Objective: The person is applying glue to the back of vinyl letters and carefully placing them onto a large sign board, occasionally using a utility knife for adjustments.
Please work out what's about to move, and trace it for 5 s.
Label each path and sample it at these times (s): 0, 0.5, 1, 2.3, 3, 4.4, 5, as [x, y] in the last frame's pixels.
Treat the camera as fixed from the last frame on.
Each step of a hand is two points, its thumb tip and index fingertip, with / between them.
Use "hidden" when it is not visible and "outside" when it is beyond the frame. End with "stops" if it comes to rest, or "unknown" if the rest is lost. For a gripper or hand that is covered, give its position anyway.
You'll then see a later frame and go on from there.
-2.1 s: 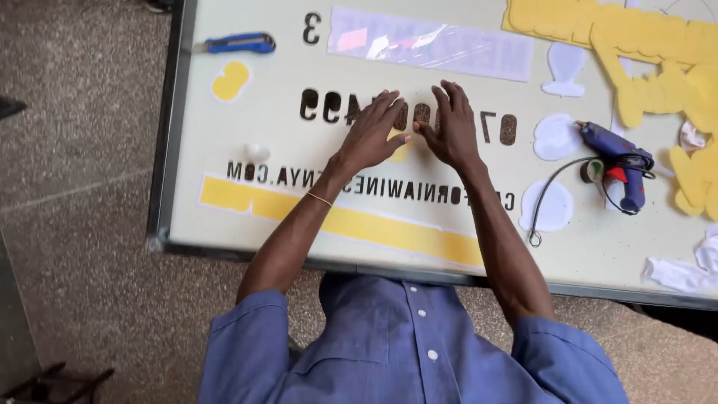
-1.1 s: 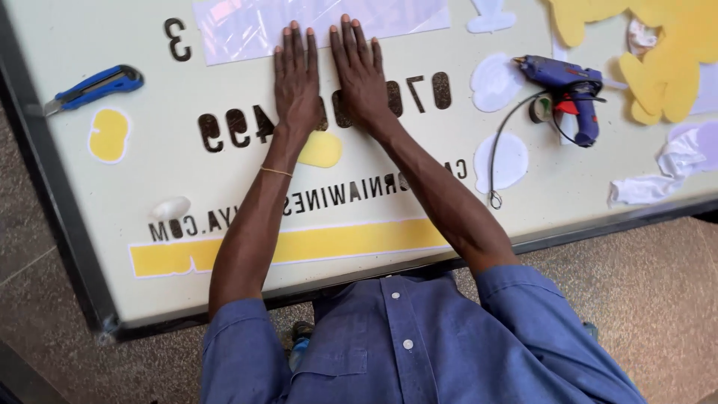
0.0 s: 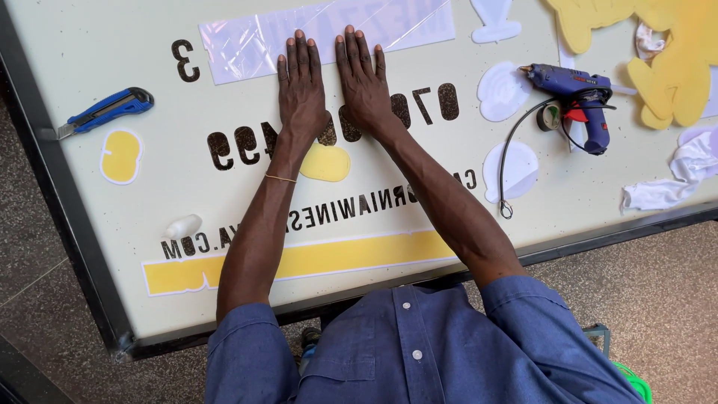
left hand: [313, 102]/[312, 41] [316, 102]/[312, 41] [311, 103]/[311, 38] [309, 106]/[317, 40] [366, 99]/[355, 39] [437, 39]/[439, 0] [440, 39]/[443, 2]
right hand: [355, 95]/[339, 38] [355, 95]/[340, 38] [357, 96]/[342, 37] [431, 57]/[454, 26] [448, 47]/[464, 16] [467, 11]/outside [466, 12]/outside

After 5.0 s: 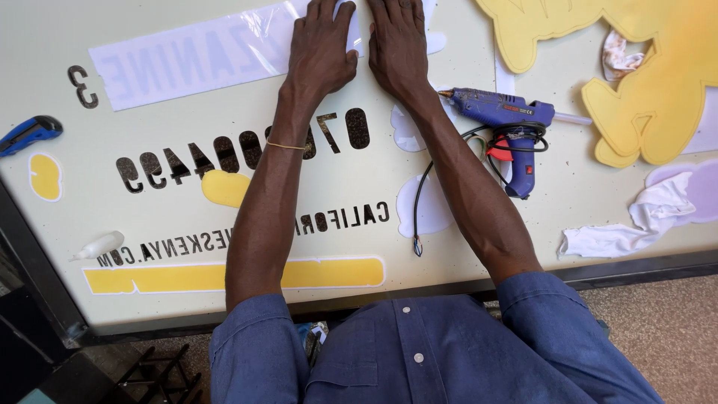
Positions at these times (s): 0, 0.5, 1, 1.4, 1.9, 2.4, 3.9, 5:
small white glue bottle: [102, 245] [102, 245] [102, 245] [102, 245] [102, 245] [126, 235] [329, 249] [283, 232]
left hand: [353, 54]/[350, 12] [355, 49]/[349, 7] [356, 85]/[353, 39] [277, 219]/[286, 217] [129, 283]/[115, 281] [135, 240]/[111, 232] [345, 268]/[340, 238] [233, 220]/[205, 185]
right hand: [376, 25]/outside [375, 23]/outside [376, 28]/outside [385, 33]/[367, 4] [299, 118]/[293, 107] [170, 289]/[160, 272] [338, 262]/[329, 251] [269, 251]/[268, 231]

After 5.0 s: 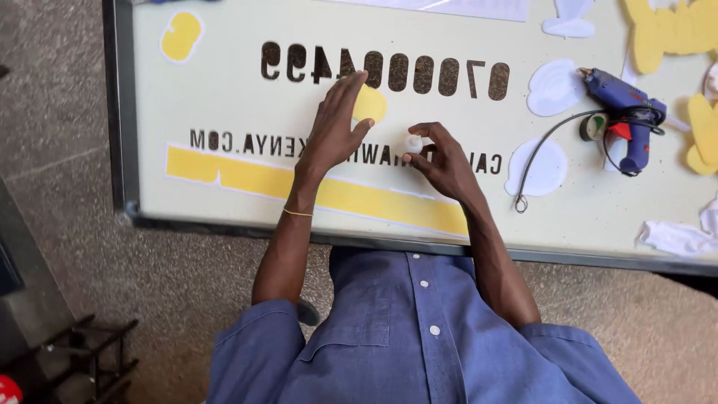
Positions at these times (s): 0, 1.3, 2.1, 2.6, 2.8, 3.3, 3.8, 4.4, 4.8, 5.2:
small white glue bottle: [414, 145] [370, 126] [357, 115] [338, 109] stops
plain yellow oval cutout: [369, 104] [364, 89] [260, 121] [226, 143] [235, 177] [223, 144] [188, 104] stops
yellow oval cutout with white backing: [182, 36] [182, 36] [182, 36] [182, 36] [182, 36] [182, 36] [182, 36] [170, 13] outside outside
left hand: [368, 121]/[364, 76] [338, 108]/[357, 68] [256, 116]/[253, 103] [203, 159]/[210, 128] [213, 180]/[224, 158] [126, 142]/[133, 113] [98, 32]/[116, 27] outside outside outside
right hand: [406, 154]/[410, 135] [355, 136]/[363, 115] [337, 119]/[351, 106] [316, 155]/[346, 135] [237, 189]/[245, 171] [214, 142]/[229, 128] [163, 53]/[187, 36] [153, 37]/[193, 5] outside outside

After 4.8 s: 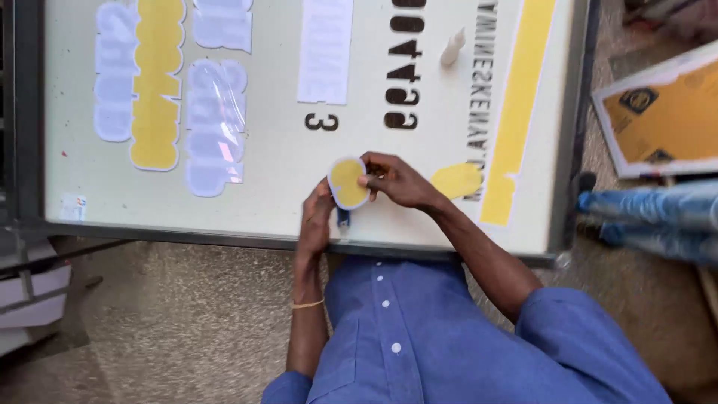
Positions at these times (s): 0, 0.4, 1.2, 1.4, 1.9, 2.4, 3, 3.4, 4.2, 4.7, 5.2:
small white glue bottle: [452, 49] [452, 49] [462, 42] [419, 66] [354, 146] [331, 181] [394, 151] [335, 143] [342, 135] [335, 128] [315, 126]
yellow oval cutout with white backing: [349, 183] [310, 172] [292, 153] [287, 157] [291, 161] [272, 138] [257, 123] [287, 120] [278, 103] [288, 121] [260, 101]
blue utility knife: [342, 218] [342, 218] [342, 218] [342, 218] [342, 218] [341, 211] [433, 171] stops
left hand: [322, 184]/[340, 171] [303, 169]/[317, 158] [267, 152]/[303, 144] [264, 158]/[298, 149] [274, 164]/[291, 147] [255, 141]/[272, 125] [245, 129]/[261, 108] [288, 130]/[287, 111] [278, 114]/[277, 94] [290, 133]/[286, 107] [269, 112]/[251, 86]
right hand: [355, 178]/[352, 174] [321, 178]/[326, 162] [443, 45]/[473, 27] [406, 72]/[405, 56] [341, 160]/[342, 139] [325, 192]/[324, 173] [377, 153]/[386, 138] [319, 150]/[324, 138] [334, 142]/[332, 127] [323, 132]/[325, 130] [307, 136]/[304, 124]

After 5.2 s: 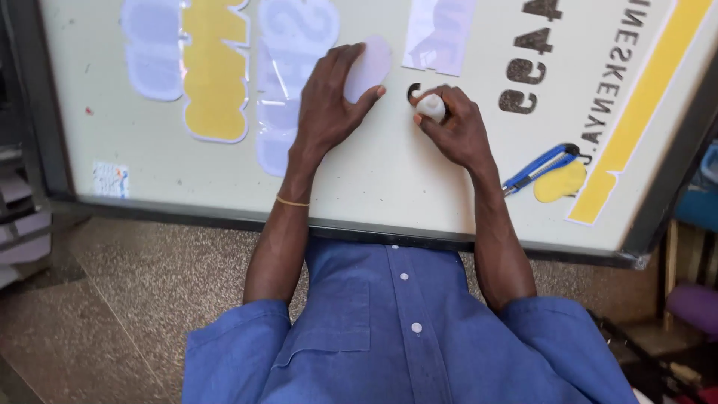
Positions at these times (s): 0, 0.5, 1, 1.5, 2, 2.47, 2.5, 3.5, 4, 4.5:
small white glue bottle: [431, 108] [462, 92] [470, 85] [472, 84] [466, 83] [469, 81] [467, 79] [511, 69] [515, 84] [481, 101]
yellow oval cutout with white backing: [368, 68] [396, 78] [386, 69] [383, 72] [385, 68] [361, 61] [358, 60] [398, 82] [428, 97] [430, 95]
left hand: [382, 88]/[361, 48] [406, 101]/[394, 56] [398, 90]/[379, 54] [393, 92]/[376, 58] [387, 78]/[374, 37] [323, 37]/[383, 46] [320, 37]/[382, 44] [411, 102]/[394, 60] [414, 118]/[416, 66] [414, 110]/[409, 77]
right hand: [418, 118]/[417, 104] [440, 100]/[459, 77] [456, 89]/[467, 64] [459, 76]/[470, 86] [455, 75]/[467, 85] [453, 76]/[467, 77] [452, 76]/[466, 76] [497, 75]/[521, 60] [501, 82]/[520, 69] [466, 106]/[477, 90]

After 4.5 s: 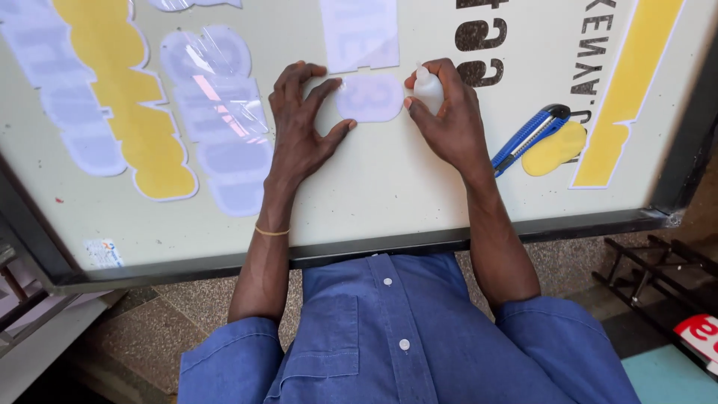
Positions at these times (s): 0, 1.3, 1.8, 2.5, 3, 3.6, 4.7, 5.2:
small white glue bottle: [426, 91] [432, 95] [446, 110] [437, 126] [421, 137] [442, 95] [434, 115] [388, 131]
yellow oval cutout with white backing: [369, 98] [357, 91] [371, 92] [346, 106] [330, 120] [366, 105] [367, 113] [351, 98]
left hand: [356, 119]/[339, 84] [369, 123]/[376, 92] [231, 81]/[237, 55] [225, 122]/[230, 104] [340, 145]/[340, 141] [336, 136]/[319, 85] [312, 116]/[320, 124] [370, 138]/[336, 80]
right hand: [411, 101]/[418, 80] [398, 96]/[423, 84] [404, 110]/[425, 93] [391, 129]/[411, 101] [372, 140]/[392, 118] [403, 107]/[413, 88] [402, 105]/[409, 110] [353, 135]/[368, 124]

